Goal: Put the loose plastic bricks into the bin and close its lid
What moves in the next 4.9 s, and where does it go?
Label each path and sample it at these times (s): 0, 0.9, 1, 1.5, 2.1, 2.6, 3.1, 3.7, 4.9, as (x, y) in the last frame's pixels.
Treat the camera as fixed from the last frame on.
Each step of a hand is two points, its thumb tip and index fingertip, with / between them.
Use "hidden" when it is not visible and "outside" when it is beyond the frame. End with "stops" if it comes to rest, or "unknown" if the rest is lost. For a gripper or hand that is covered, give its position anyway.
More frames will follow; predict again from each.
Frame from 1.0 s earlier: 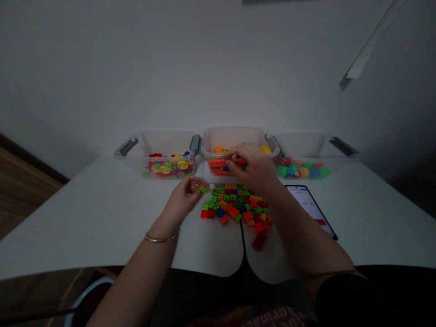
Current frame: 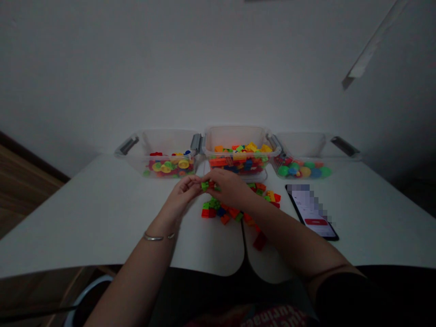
small green brick: (204, 185) (202, 186) (199, 183) (198, 183) (201, 184) (203, 184) (206, 187) (214, 168) hidden
small orange brick: (211, 184) (211, 183) (218, 169) (257, 147) hidden hidden hidden hidden hidden
small white brick: (210, 186) (210, 186) (210, 186) (210, 186) (210, 186) (210, 186) (210, 186) (210, 186) (201, 192)
left hand: (205, 187)/(200, 182) (206, 188)/(200, 185) (204, 186)/(197, 184) (201, 186)/(197, 181) (203, 188)/(198, 180) (205, 185)/(198, 175) (207, 187)/(201, 176) (203, 186)/(202, 176) (201, 195)/(203, 195)
right hand: (206, 190)/(201, 184) (211, 186)/(211, 178) (219, 173)/(219, 167) (257, 145)/(255, 145) (255, 144)/(252, 139) (216, 172)/(209, 168) (207, 192)/(203, 186) (215, 172)/(212, 167) (249, 146)/(246, 149)

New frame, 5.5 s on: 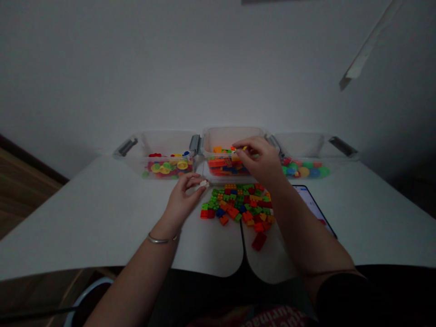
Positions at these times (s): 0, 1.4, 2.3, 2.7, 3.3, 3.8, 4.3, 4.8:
small white brick: (204, 183) (252, 137) (245, 147) hidden hidden hidden hidden hidden
lime green square brick: (205, 206) (205, 206) (203, 198) (200, 197) (195, 198) (194, 196) (195, 194) (206, 193)
bright orange-red square brick: (204, 214) (204, 214) (200, 206) (199, 204) hidden hidden hidden (201, 202)
dark red square brick: (211, 213) (211, 213) (209, 207) stops
left hand: (207, 186)/(200, 178) (211, 198)/(211, 190) (209, 213)/(213, 188) (207, 208)/(208, 187) (202, 202)/(203, 194) (200, 199)/(188, 191) (204, 194)/(199, 194) (211, 183)/(207, 182)
right hand: (238, 151)/(231, 149) (249, 142)/(247, 136) (250, 147)/(245, 144) (244, 149)/(242, 147) (242, 150)/(237, 139) (233, 156)/(227, 150) (220, 170)/(214, 169) (208, 195)/(204, 188)

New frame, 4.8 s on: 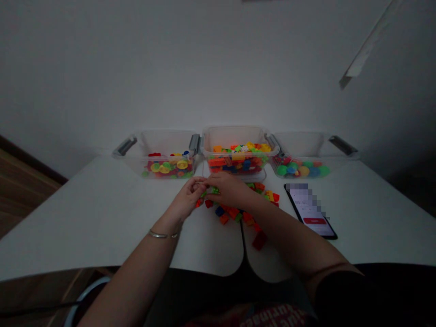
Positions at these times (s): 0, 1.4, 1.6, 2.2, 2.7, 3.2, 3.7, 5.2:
lime green square brick: (204, 193) (243, 144) (239, 150) (239, 150) (239, 150) (239, 150) (239, 150) hidden
bright orange-red square brick: (199, 203) (191, 198) (191, 197) (200, 192) (204, 193) (205, 187) (245, 144) (247, 150)
dark red square brick: (208, 203) (208, 203) (208, 203) (208, 203) (208, 203) (208, 203) (208, 203) (207, 189)
left hand: (209, 184)/(205, 183) (185, 172)/(201, 184) (187, 173)/(200, 184) (191, 178)/(204, 178) (191, 175)/(209, 175) (192, 174)/(202, 175) (206, 194)/(209, 189) (211, 193)/(207, 187)
right hand: (206, 196)/(202, 189) (246, 148)/(246, 141) (248, 148)/(245, 149) (216, 174)/(211, 171) (208, 196)/(201, 193) (207, 189)/(201, 183) (245, 146)/(243, 142) (216, 174)/(211, 175)

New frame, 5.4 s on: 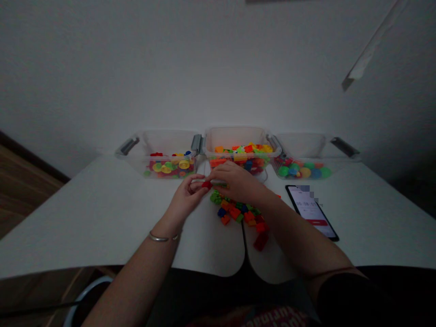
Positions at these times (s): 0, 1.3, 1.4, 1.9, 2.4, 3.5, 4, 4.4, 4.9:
dark red square brick: (207, 184) (241, 143) (248, 140) (253, 146) hidden hidden hidden (248, 149) (248, 149)
small green brick: hidden hidden hidden hidden hidden (212, 197) (213, 189) (212, 182) (212, 182)
small green brick: hidden hidden hidden hidden hidden (208, 197) (208, 190) (206, 185) (206, 185)
left hand: (211, 188)/(204, 178) (203, 186)/(205, 184) (205, 189)/(207, 185) (209, 199)/(213, 190) (209, 201)/(213, 194) (208, 201)/(214, 194) (209, 194)/(210, 185) (212, 186)/(208, 182) (211, 187)/(209, 181)
right hand: (214, 186)/(206, 183) (242, 148)/(239, 144) (251, 143)/(247, 139) (255, 145)/(253, 146) (243, 151)/(247, 158) (234, 160)/(232, 145) (223, 170)/(218, 164) (213, 187)/(210, 181) (215, 185)/(212, 181)

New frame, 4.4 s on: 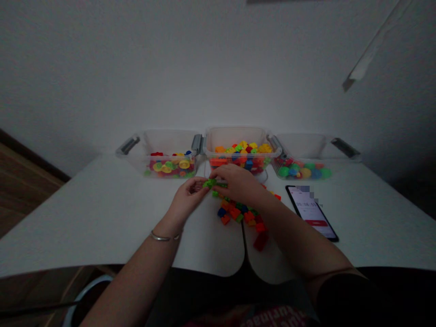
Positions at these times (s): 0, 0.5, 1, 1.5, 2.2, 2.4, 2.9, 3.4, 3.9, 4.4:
small green brick: (212, 183) (212, 182) (229, 157) (253, 150) hidden hidden hidden hidden hidden hidden
small green brick: (206, 185) (206, 186) (203, 184) (204, 188) (205, 187) (205, 187) (206, 185) (207, 184) (238, 146) hidden
left hand: (212, 187)/(208, 182) (211, 187)/(209, 181) (208, 188)/(205, 181) (205, 191)/(204, 182) (206, 191)/(207, 183) (206, 189)/(207, 183) (207, 187)/(205, 181) (207, 187)/(205, 181) (211, 196)/(215, 188) (208, 199)/(216, 192)
right hand: (213, 187)/(210, 181) (215, 185)/(212, 181) (231, 163)/(229, 158) (250, 149)/(250, 148) (249, 144)/(246, 141) (231, 155)/(228, 151) (209, 185)/(205, 182) (208, 186)/(209, 184) (241, 150)/(239, 140) (249, 148)/(245, 146)

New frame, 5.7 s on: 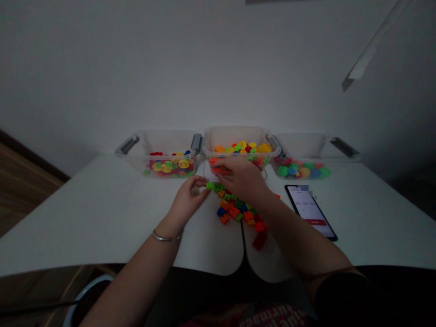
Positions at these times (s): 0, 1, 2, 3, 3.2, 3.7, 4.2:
small green brick: (211, 185) (211, 187) (256, 148) hidden hidden hidden hidden
small green brick: hidden hidden hidden (210, 192) (208, 185) (204, 179) (207, 181)
left hand: (209, 189)/(205, 182) (212, 189)/(205, 180) (209, 200)/(218, 190) (208, 197)/(208, 193) (206, 191)/(205, 178) (204, 185)/(199, 165) (207, 186)/(209, 177)
right hand: (218, 173)/(213, 167) (214, 190)/(210, 186) (254, 149)/(251, 145) (246, 145)/(241, 145) (230, 157)/(225, 156) (207, 181)/(209, 174) (207, 185)/(209, 179)

